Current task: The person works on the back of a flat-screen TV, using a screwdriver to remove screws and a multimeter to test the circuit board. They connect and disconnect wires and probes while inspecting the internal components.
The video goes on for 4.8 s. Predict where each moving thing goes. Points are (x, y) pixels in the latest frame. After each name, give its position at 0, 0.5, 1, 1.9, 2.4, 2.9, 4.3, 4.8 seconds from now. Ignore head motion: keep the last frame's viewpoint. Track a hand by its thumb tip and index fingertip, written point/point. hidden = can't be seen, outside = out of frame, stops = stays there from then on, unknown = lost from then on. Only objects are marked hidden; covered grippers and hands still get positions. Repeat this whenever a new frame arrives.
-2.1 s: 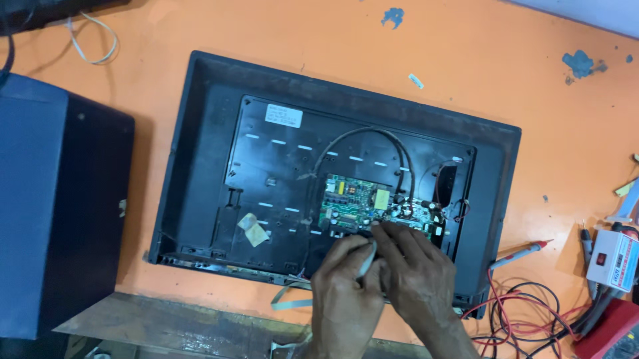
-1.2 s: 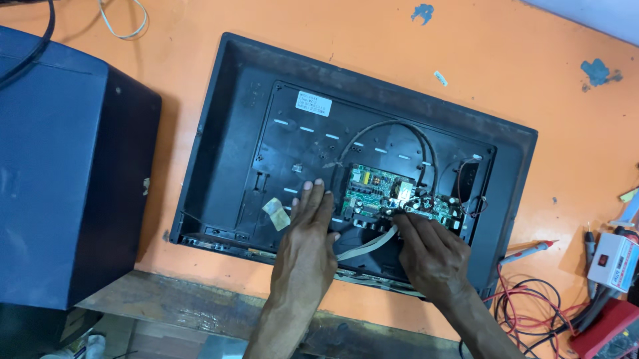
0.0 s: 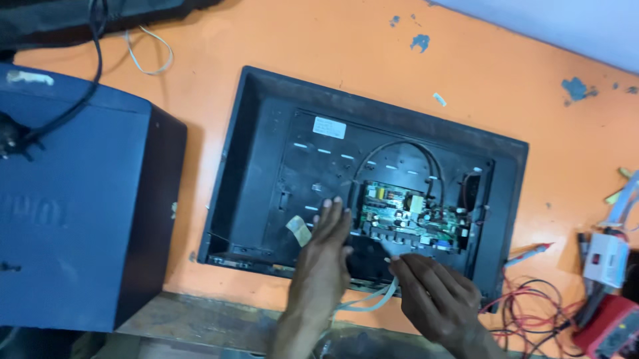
grey ribbon cable with small black board: (361, 304) (334, 346) (314, 334) outside stops
long screwdriver with orange handle: hidden hidden hidden outside outside hidden (614, 339) (611, 339)
left hand: (346, 251)/(349, 212) (292, 323)/(286, 294) (286, 315)/(290, 293) (266, 246)/(272, 237) (356, 285)/(372, 282) (410, 345)/(427, 335) (486, 354)/(504, 349) (483, 355)/(502, 350)
right hand: (411, 267)/(399, 257) (400, 254)/(394, 241) (334, 330)/(333, 319) outside outside unknown

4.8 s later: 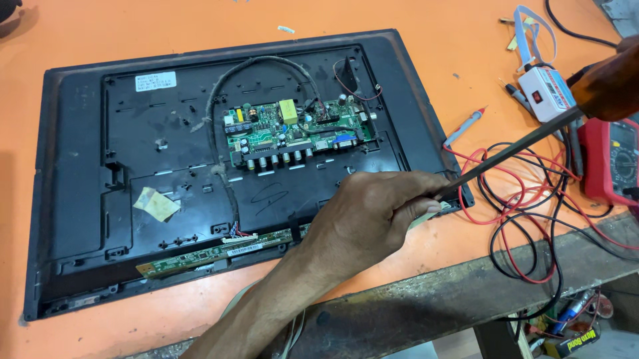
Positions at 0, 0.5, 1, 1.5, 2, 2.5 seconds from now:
long screwdriver with orange handle: (569, 118) (540, 104) (544, 99) (516, 91) (528, 88) (517, 108)
left hand: (436, 207)/(449, 181) (436, 200)/(454, 183) (448, 197)/(450, 185) (439, 194)/(451, 183) (446, 190)/(448, 183) (442, 198)/(445, 192)
right hand: (548, 79)/(560, 56) (549, 71)/(562, 48) (553, 65)/(565, 42) (555, 64)/(567, 42) (564, 59)/(579, 34) (594, 74)/(615, 43)

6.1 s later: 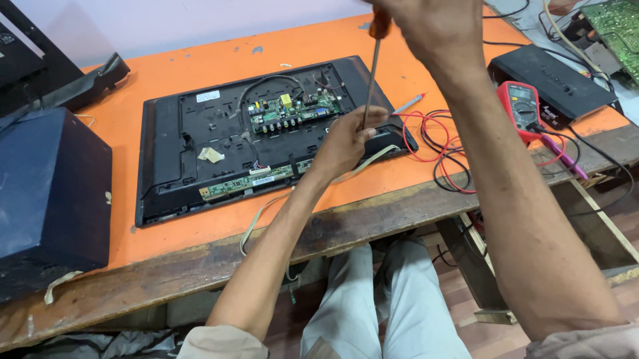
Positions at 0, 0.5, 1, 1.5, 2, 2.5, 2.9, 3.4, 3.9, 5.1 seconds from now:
long screwdriver with orange handle: hidden (382, 55) (383, 53) (390, 52) (388, 54) (395, 46) (396, 46) (403, 47) (405, 50) (466, 23)
left hand: (376, 127)/(382, 117) (378, 135)/(378, 132) (376, 139)/(372, 137) (364, 157)/(364, 150) (357, 163)/(358, 164) (361, 163)/(359, 156) (363, 160)/(360, 152) (366, 159)/(360, 155) (368, 158)/(362, 155) (406, 129)/(410, 123)

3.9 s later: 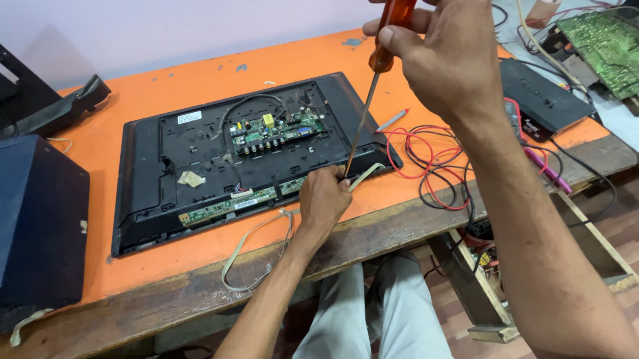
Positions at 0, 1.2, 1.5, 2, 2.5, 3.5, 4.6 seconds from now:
long screwdriver with orange handle: (374, 82) (434, 54) (423, 57) (422, 58) (421, 57) (411, 60) (424, 64)
left hand: (347, 182)/(342, 178) (384, 153)/(388, 146) (393, 153)/(392, 146) (392, 152)/(391, 147) (393, 151)/(391, 149) (392, 149)/(389, 144) (397, 151)/(394, 153)
right hand: (390, 30)/outside (457, 11)/(457, 2) (446, 13)/outside (446, 18)/(440, 6) (440, 16)/(435, 8) outside/(464, 18) outside/(479, 16)

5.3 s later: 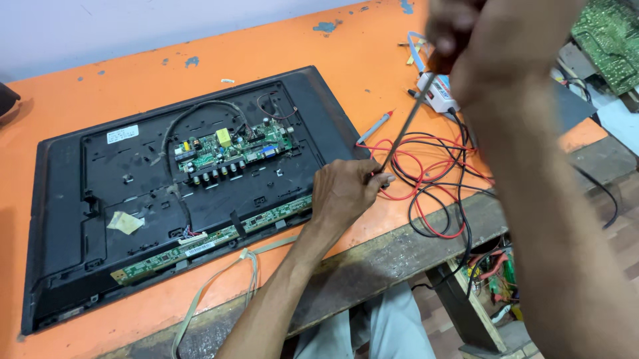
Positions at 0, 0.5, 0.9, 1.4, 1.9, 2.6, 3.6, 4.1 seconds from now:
long screwdriver with orange handle: (429, 82) (428, 82) (431, 75) (425, 75) (433, 73) (436, 71) (444, 69) (438, 70)
left hand: (391, 175)/(382, 175) (399, 174)/(383, 176) (395, 173)/(386, 176) (395, 175)/(382, 179) (388, 183)/(379, 176) (371, 199)/(363, 192) (363, 193)/(363, 191) (363, 192)/(361, 192)
right hand: outside/(495, 7) outside/(523, 18) outside/(511, 16) outside/(515, 10) outside/(505, 1) outside outside outside

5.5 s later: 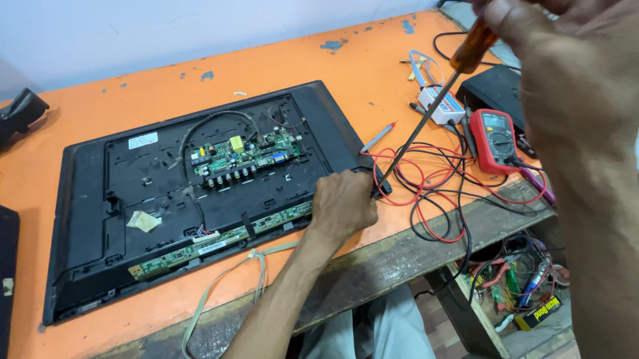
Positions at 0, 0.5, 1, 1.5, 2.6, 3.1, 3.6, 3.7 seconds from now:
grey ribbon cable with small black board: (255, 255) (267, 250) (266, 255) (258, 265) stops
long screwdriver with orange handle: (453, 79) (555, 88) (594, 142) (453, 176) (428, 179) stops
small black screw: hidden hidden (379, 212) (379, 212) (389, 239) (393, 214) (385, 197) (385, 197)
left hand: (363, 199)/(360, 195) (382, 225)/(378, 217) (366, 234)/(364, 223) (368, 199)/(370, 197) (383, 231)/(390, 206) (370, 217)/(369, 187) (366, 212)/(363, 184) (366, 212)/(363, 183)
right hand: (503, 8)/outside outside/(634, 40) outside (477, 217)/(488, 210) (395, 243)/(395, 229) (399, 218)/(398, 212) (389, 197)/(388, 193) (389, 197)/(387, 193)

